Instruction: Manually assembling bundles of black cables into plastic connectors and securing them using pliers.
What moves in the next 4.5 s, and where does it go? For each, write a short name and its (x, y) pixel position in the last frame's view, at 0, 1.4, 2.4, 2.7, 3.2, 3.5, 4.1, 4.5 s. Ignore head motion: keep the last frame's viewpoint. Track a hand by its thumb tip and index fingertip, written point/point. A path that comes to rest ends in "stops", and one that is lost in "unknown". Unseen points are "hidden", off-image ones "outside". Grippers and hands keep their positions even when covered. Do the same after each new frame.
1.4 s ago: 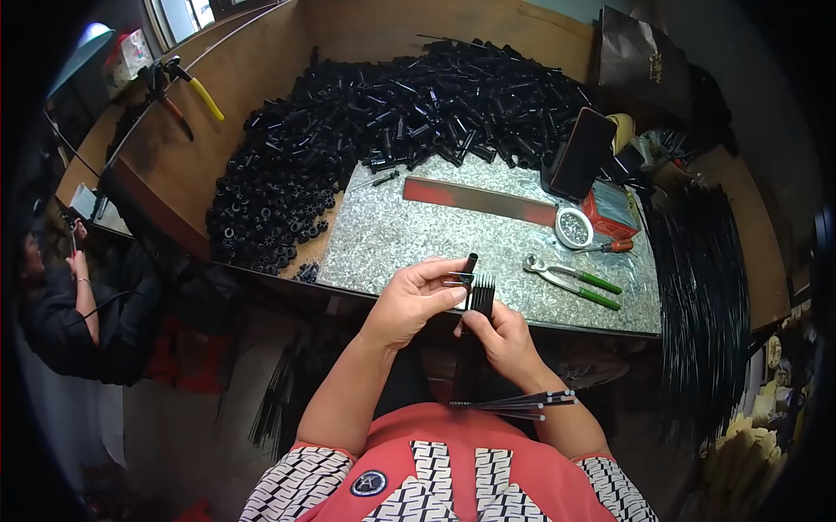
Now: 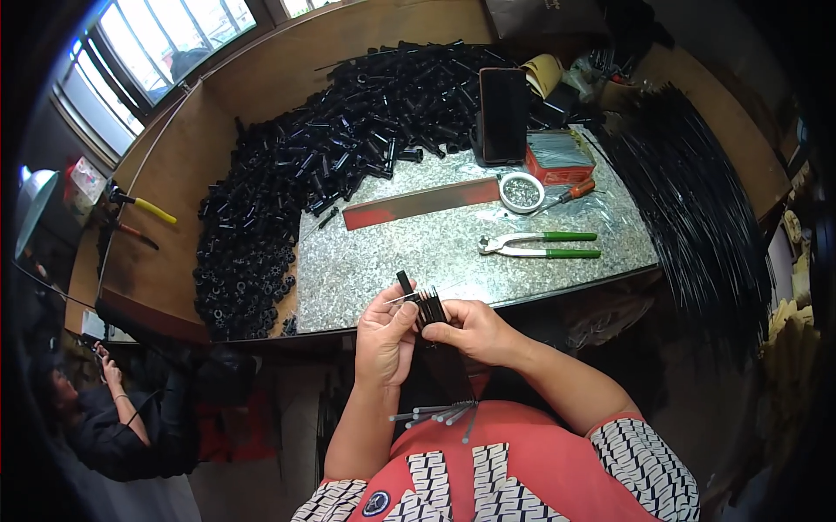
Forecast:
black plastic sleeve connector: hidden hidden hidden hidden hidden hidden (421, 160) (409, 234)
left hand: (414, 304)/(414, 281) (396, 300)/(419, 285) (411, 298)/(435, 281) (415, 295)/(440, 278) (412, 291)/(441, 274) (412, 287)/(442, 267) (409, 289)/(439, 268) (418, 289)/(448, 271)
right hand: (426, 332)/(427, 331) (431, 324)/(444, 339) (443, 321)/(453, 330) (446, 320)/(458, 333) (473, 327)/(489, 325) (435, 172)/(434, 165) (433, 171)/(417, 150) (418, 234)/(392, 199)

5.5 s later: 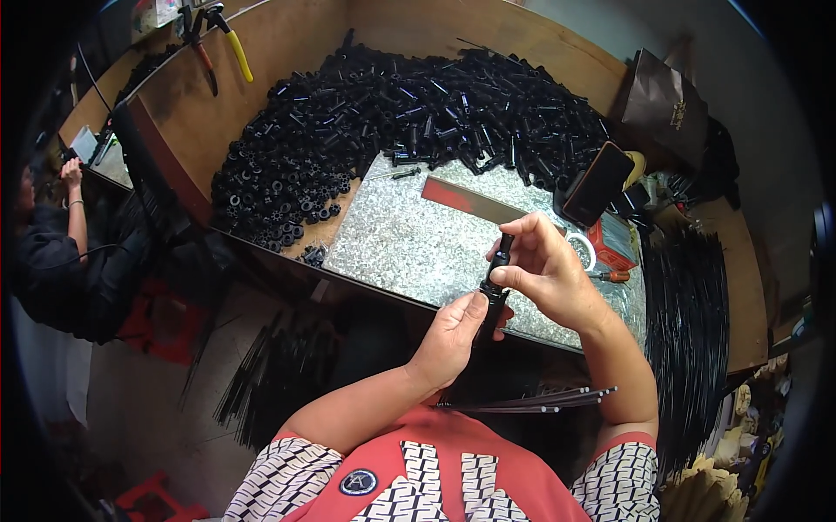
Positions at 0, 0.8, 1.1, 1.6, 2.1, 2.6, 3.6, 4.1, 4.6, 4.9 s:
bundle of black rods with hub: (486, 330) (479, 338) (476, 339) (463, 341) (456, 342) (448, 335) (443, 334) (432, 324) (395, 291) (357, 280)
black plastic sleeve connector: (499, 264) (494, 265) (489, 264) (471, 260) (455, 263) (457, 256) (442, 253) (431, 253) (413, 227) (375, 235)
left hand: (482, 292)/(508, 304) (476, 291)/(503, 293) (471, 289)/(497, 292) (457, 289)/(482, 282) (444, 294)/(473, 282) (444, 285)/(472, 277) (428, 279)/(451, 278) (429, 276)/(466, 267) (363, 273)/(394, 242) (397, 275)/(385, 257)
right hand: (496, 274)/(503, 233) (487, 310)/(489, 293) (483, 307)/(495, 299) (467, 313)/(472, 322) (467, 310)/(461, 332) (462, 308)/(456, 329) (455, 305)/(448, 323) (448, 307)/(442, 326) (417, 285)/(428, 297) (393, 294)/(411, 304)

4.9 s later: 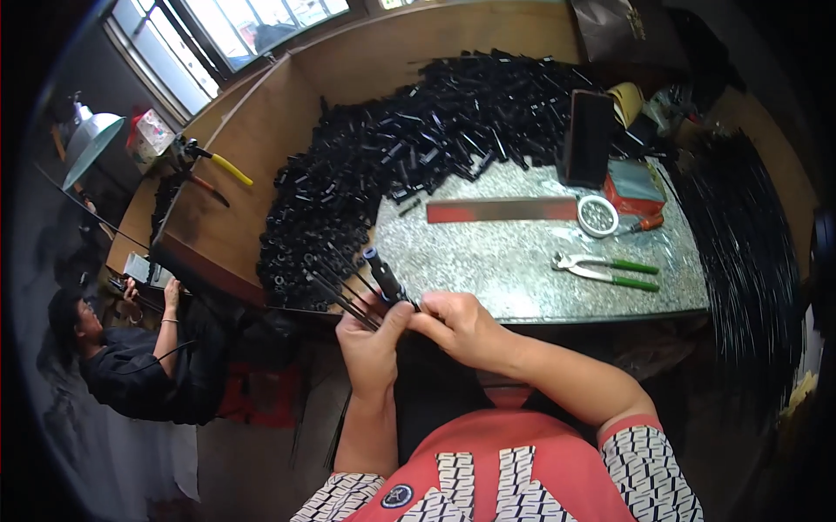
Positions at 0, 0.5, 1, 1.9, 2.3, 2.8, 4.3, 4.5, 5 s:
bundle of black rods with hub: (379, 316) (371, 321) (379, 316) (370, 323) (366, 315) (363, 316) (378, 329) (403, 331) (400, 331)
black plastic sleeve connector: (383, 275) (378, 296) (386, 291) (380, 306) (355, 291) (358, 303) (383, 321) (410, 329) (405, 329)
left hand: (409, 303)/(395, 291) (398, 321)/(386, 304) (403, 323)/(396, 297) (396, 334)/(392, 303) (398, 309)/(361, 295) (391, 309)/(366, 296) (429, 332)/(414, 330) (445, 334)/(428, 331) (445, 329)/(430, 330)
right hand: (413, 319)/(435, 323) (410, 336)/(430, 339) (412, 333)/(432, 340) (407, 338)/(434, 344) (386, 318)/(411, 323) (398, 327)/(409, 328) (570, 295)/(575, 283) (626, 281)/(634, 271) (609, 296)/(621, 284)

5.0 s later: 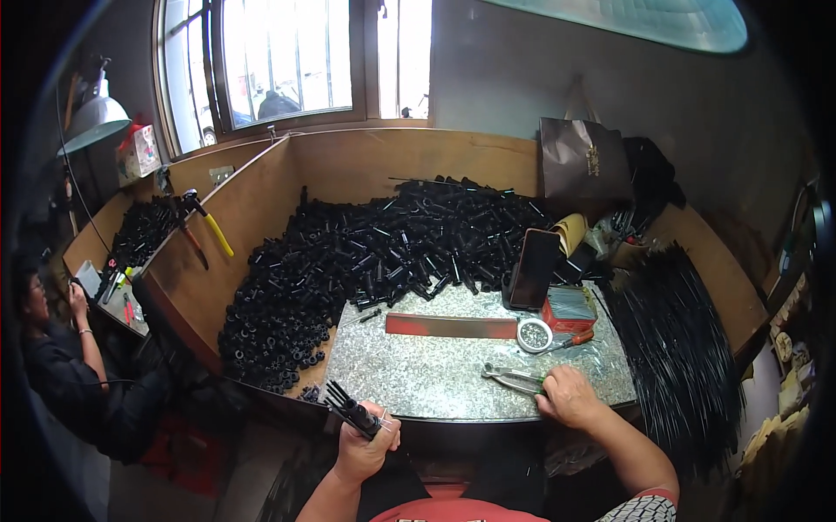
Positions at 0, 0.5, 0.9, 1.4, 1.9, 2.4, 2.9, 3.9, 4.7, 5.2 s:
bundle of black rods with hub: (358, 419) (359, 423) (369, 430) (371, 435) (376, 424) (374, 423) (382, 424) (376, 424) (389, 435) (342, 418)
black plastic sleeve connector: (362, 418) (365, 423) (376, 430) (380, 434) (385, 422) (381, 420) (390, 423) (383, 424) (398, 438) (354, 421)
green-handled pliers: (525, 381) (477, 412) (473, 401) (460, 441) (451, 435) (446, 443) (451, 450) (452, 448) (472, 446) (473, 425)
left hand: (398, 421)/(384, 421) (411, 432)/(385, 414) (415, 454)/(390, 408) (413, 467)/(403, 420) (421, 453)/(411, 425) (415, 455)/(411, 427) (429, 459)/(418, 429) (419, 460)/(410, 415) (438, 468)/(408, 432) (350, 443)/(374, 425)
right hand: (540, 397)/(551, 387) (503, 419)/(521, 413) (498, 398)/(502, 383) (485, 457)/(492, 446) (478, 463)/(477, 441) (475, 462)/(477, 439) (478, 481)/(475, 454) (468, 468)/(483, 462) (498, 449)/(510, 437) (485, 460)/(500, 440)

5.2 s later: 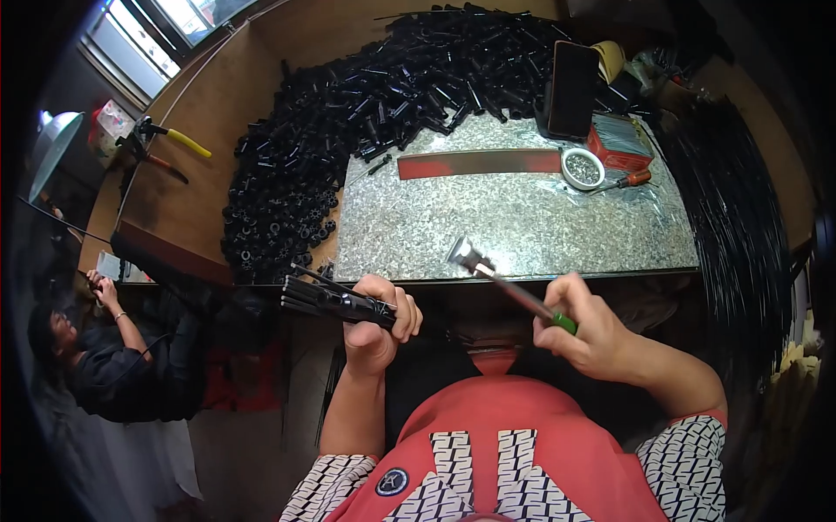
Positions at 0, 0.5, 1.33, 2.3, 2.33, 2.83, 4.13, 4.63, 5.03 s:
bundle of black rods with hub: (346, 307) (359, 311) (383, 312) (449, 301) (446, 297) (446, 299) (416, 297) (410, 304) (410, 302)
black plastic sleeve connector: (362, 307) (374, 315) (395, 309) (461, 295) (458, 290) (455, 296) (428, 293) (423, 302) (418, 296)
green-handled pliers: (520, 295) (532, 269) (505, 308) (524, 333) (524, 326) (538, 331) (508, 313) (504, 314) (506, 302)
left hand: (357, 342)/(392, 305) (396, 355)/(404, 319) (437, 351)/(414, 313) (481, 353)/(488, 309) (481, 349)/(486, 306) (482, 350)/(484, 307) (465, 339)/(460, 292) (467, 336)/(457, 305) (465, 317)/(457, 289)
right hand: (537, 338)/(553, 309) (571, 263)/(585, 248) (559, 298)/(573, 296) (556, 371)/(541, 353) (557, 369)/(538, 346) (555, 358)/(555, 357) (530, 335)/(509, 309) (508, 335)/(518, 318) (515, 320)/(533, 310)

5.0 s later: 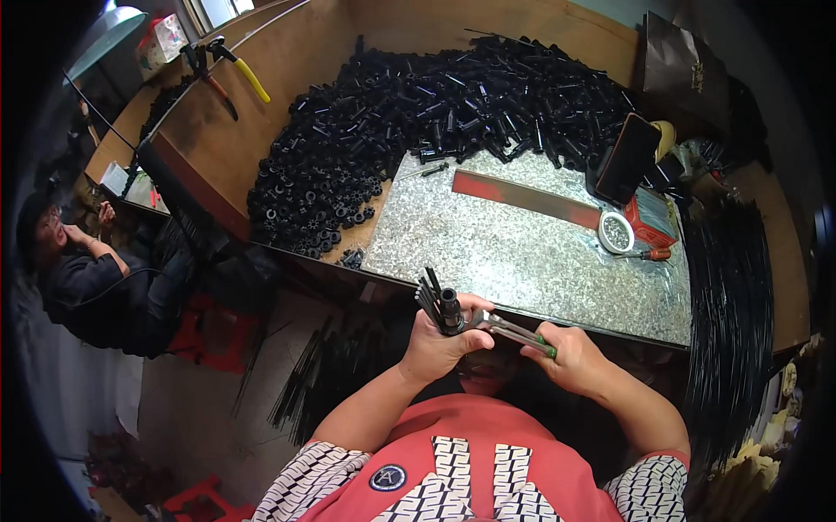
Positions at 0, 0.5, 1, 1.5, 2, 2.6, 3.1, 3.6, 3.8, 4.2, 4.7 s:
bundle of black rods with hub: (440, 311) (432, 325) (438, 334) (443, 323) (466, 319) (480, 331) (496, 329) (478, 329) (475, 330) (464, 331) (402, 318)
black plastic sleeve connector: (449, 307) (443, 327) (449, 337) (452, 324) (476, 320) (490, 326) (514, 324) (494, 323) (491, 323) (475, 328) (414, 320)
green-handled pliers: (520, 334) (610, 211) (586, 210) (600, 201) (564, 291) (566, 306) (574, 314) (551, 309) (552, 315) (547, 317) (503, 332)
left hand: (491, 339)/(486, 310) (490, 357)/(476, 299) (496, 369)/(485, 305) (499, 355)/(486, 297) (518, 354)/(500, 289) (512, 367)/(496, 292) (519, 374)/(500, 292) (497, 372)/(483, 291) (495, 373)/(481, 290) (494, 366)/(481, 301) (449, 364)/(458, 299)
right hand: (525, 352)/(542, 348) (624, 235)/(630, 236) (614, 230)/(614, 230) (622, 229)/(628, 225) (526, 322)/(523, 320) (502, 341)/(505, 333) (505, 342)/(510, 335) (494, 340)/(494, 329) (493, 342)/(493, 332) (477, 346)/(482, 334) (519, 362)/(516, 313)

